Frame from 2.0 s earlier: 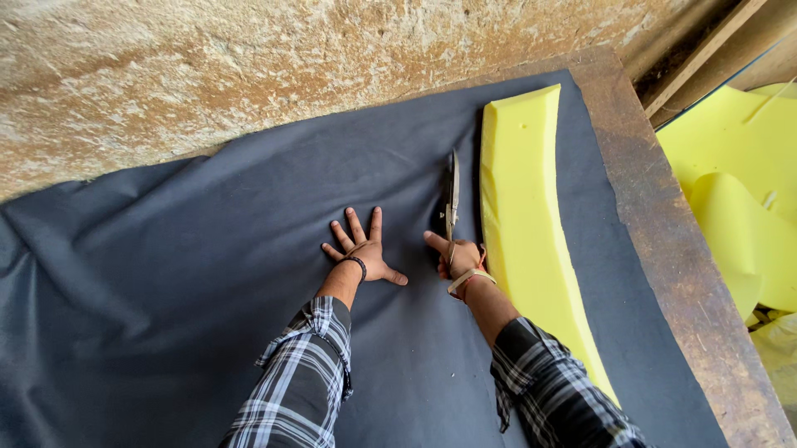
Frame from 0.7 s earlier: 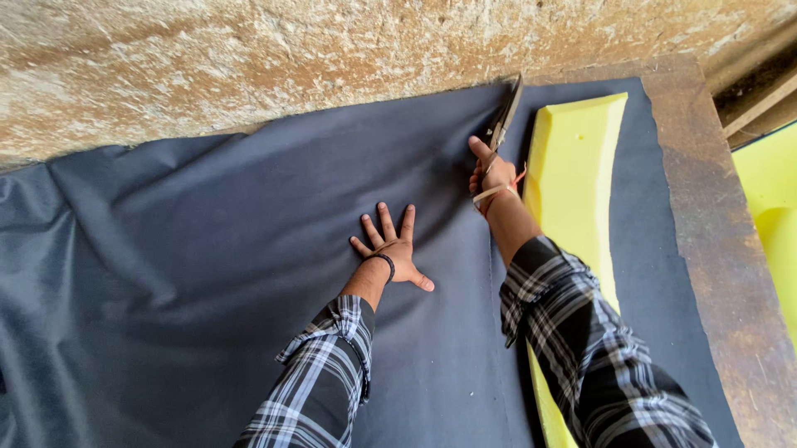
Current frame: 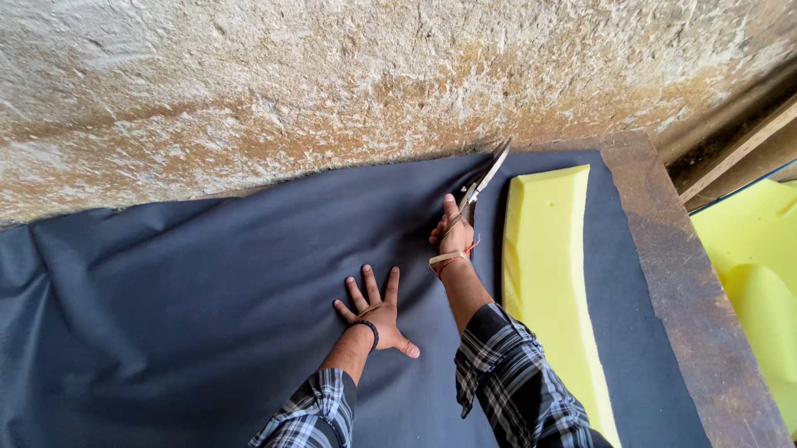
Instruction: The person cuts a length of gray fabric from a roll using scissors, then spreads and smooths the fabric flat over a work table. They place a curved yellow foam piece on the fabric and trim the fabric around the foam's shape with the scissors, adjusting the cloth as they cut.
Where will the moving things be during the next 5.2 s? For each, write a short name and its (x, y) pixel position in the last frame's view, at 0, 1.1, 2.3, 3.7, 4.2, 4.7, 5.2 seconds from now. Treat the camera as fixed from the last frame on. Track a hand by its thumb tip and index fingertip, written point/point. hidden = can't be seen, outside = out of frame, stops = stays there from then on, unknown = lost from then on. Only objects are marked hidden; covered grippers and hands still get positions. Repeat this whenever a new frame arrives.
large metal scissors: (473, 192) outside outside stops
curved yellow foam piece: (554, 317) (554, 317) (554, 317) (554, 317) outside outside outside
curved gray fabric panel: (623, 317) (623, 317) outside outside outside outside outside
left hand: (415, 359)/(392, 268) (447, 441)/(436, 393) outside outside outside outside outside
right hand: (448, 191)/(445, 217) outside outside outside outside outside outside

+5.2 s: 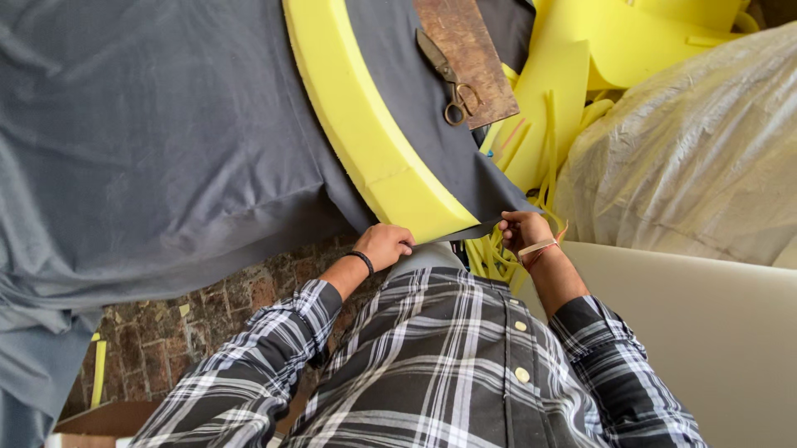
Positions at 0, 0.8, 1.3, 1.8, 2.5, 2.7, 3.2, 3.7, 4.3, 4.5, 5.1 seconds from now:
large metal scissors: (448, 76) (448, 76) (458, 95) (581, 277) (529, 257) (531, 256) (487, 210) (469, 196) (446, 160) (430, 138) (411, 113)
curved yellow foam piece: (349, 100) (330, 91) stops
curved gray fabric panel: (411, 100) (384, 61) (383, 73) (387, 76) (394, 99) (391, 98) (393, 98) (387, 86) (359, 41) stops
narrow gray fabric strip: hidden hidden hidden hidden hidden hidden hidden hidden (450, 126) (440, 106) (409, 59)
left hand: (409, 250)/(411, 244) (501, 228)/(509, 216) (510, 230)/(509, 226) (522, 225)/(525, 214) (543, 230)/(543, 230) (546, 230)/(547, 230) (549, 225)/(548, 226) (555, 210)/(562, 211) (574, 186)/(583, 186) (590, 169)/(599, 169) (538, 133)/(548, 94)
right hand: (504, 208)/(508, 215) (518, 195)/(518, 199) (460, 128)/(474, 118) (567, 317)/(588, 323) (527, 299)/(555, 308) (522, 292)/(553, 301) (501, 266)/(517, 268) (484, 245)/(483, 236) (445, 196)/(460, 205) (433, 180)/(450, 193) (408, 145)/(430, 161)

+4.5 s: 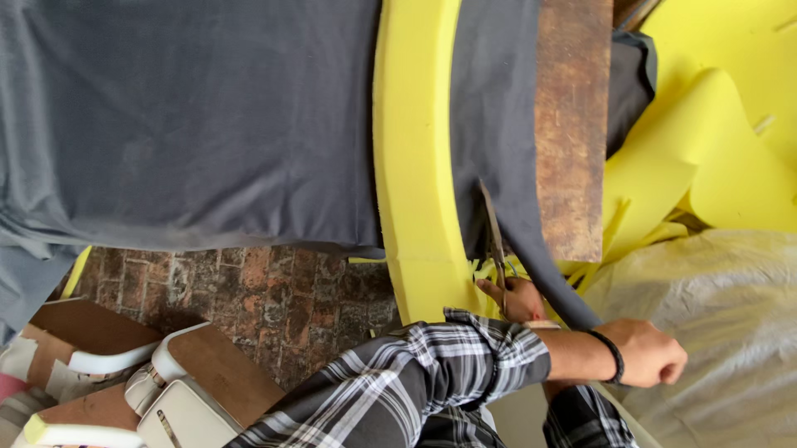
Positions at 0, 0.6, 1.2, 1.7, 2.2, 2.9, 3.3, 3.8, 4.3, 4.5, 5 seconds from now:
large metal scissors: (497, 246) (488, 212) (495, 226) (495, 245) (493, 230) (485, 195) (484, 181) (490, 116) (493, 117) (494, 93) (501, 65)
curved yellow foam piece: (412, 137) (412, 137) (423, 112) (425, 112) (416, 143) (421, 162) (427, 160) (432, 122) (425, 107) (438, 74) (438, 74)
narrow gray fabric strip: (523, 218) (517, 176) (517, 146) (517, 146) (517, 146) (517, 146) (517, 146) (526, 139) outside stops
left hand: (657, 375)/(668, 380) (624, 330)/(656, 294) (435, 63)/(399, 25) (433, 52)/(406, 22) (441, 56)/(446, 16) (443, 72)/(447, 35) (454, 83)/(457, 50) (532, 172)/(537, 173) (465, 2)/outside (464, 12)/outside (465, 17)/(472, 1)
right hand: (480, 286)/(490, 299) (469, 239)/(484, 258) (475, 256)/(490, 262) (476, 281)/(495, 288) (475, 264)/(497, 284) (465, 231)/(485, 254) (461, 217)/(483, 242) (466, 190)/(488, 204) (471, 161)/(491, 191) (470, 143)/(489, 174) (477, 107)/(492, 143)

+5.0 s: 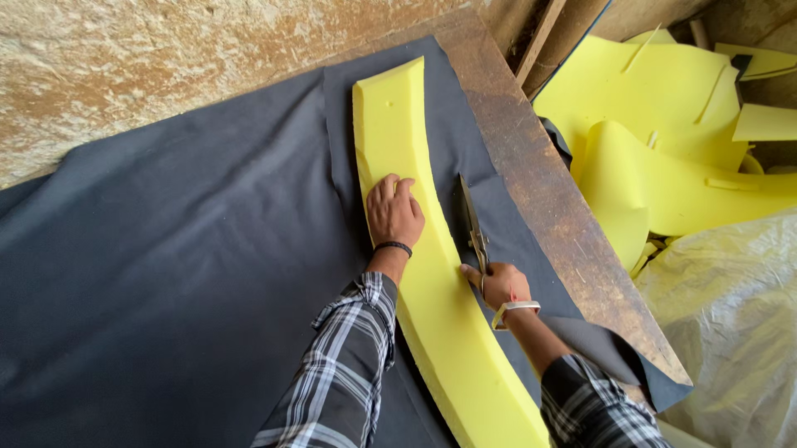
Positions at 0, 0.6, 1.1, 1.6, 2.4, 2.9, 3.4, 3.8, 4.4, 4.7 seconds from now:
large metal scissors: (477, 238) (463, 184) (458, 166) (449, 139) (447, 107) (481, 132) (519, 196) stops
narrow gray fabric strip: (523, 249) (523, 249) (523, 249) (523, 249) (523, 249) (523, 249) (523, 249) (567, 331) (525, 276) (493, 330)
left hand: (409, 196)/(409, 181) (413, 200)/(414, 184) (417, 205)/(418, 189) (416, 205)/(417, 191) (414, 210)/(415, 194) (404, 208)/(407, 194) (385, 201)/(390, 188) (411, 216)/(394, 181) (483, 402)/(471, 340) (475, 382)/(463, 319)
right hand: (460, 265)/(484, 282) (448, 213)/(473, 237) (444, 194)/(468, 220) (432, 159)/(452, 188) (429, 130)/(458, 152) (470, 168)/(491, 185) (527, 301)/(538, 283) (513, 372)/(519, 337) (562, 345)/(565, 321) (563, 401)/(563, 404)

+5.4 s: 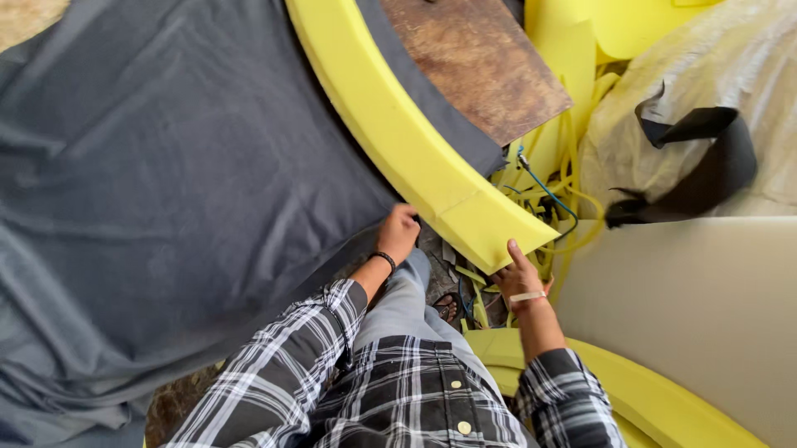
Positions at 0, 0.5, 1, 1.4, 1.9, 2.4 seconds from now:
curved yellow foam piece: (380, 118) (398, 114) (553, 128) (492, 140) (462, 198) (430, 177)
curved gray fabric panel: (430, 100) (365, 154) (354, 67) (344, 57) (330, 43) (293, 33)
left hand: (422, 217)/(416, 202) (437, 214)/(424, 212) (378, 90)/(394, 97) unknown
right hand: (512, 237)/(503, 238) (545, 240)/(548, 223) (690, 316)/(693, 301) (611, 255)/(611, 242) (553, 210)/(566, 217) (442, 108)/(444, 111)

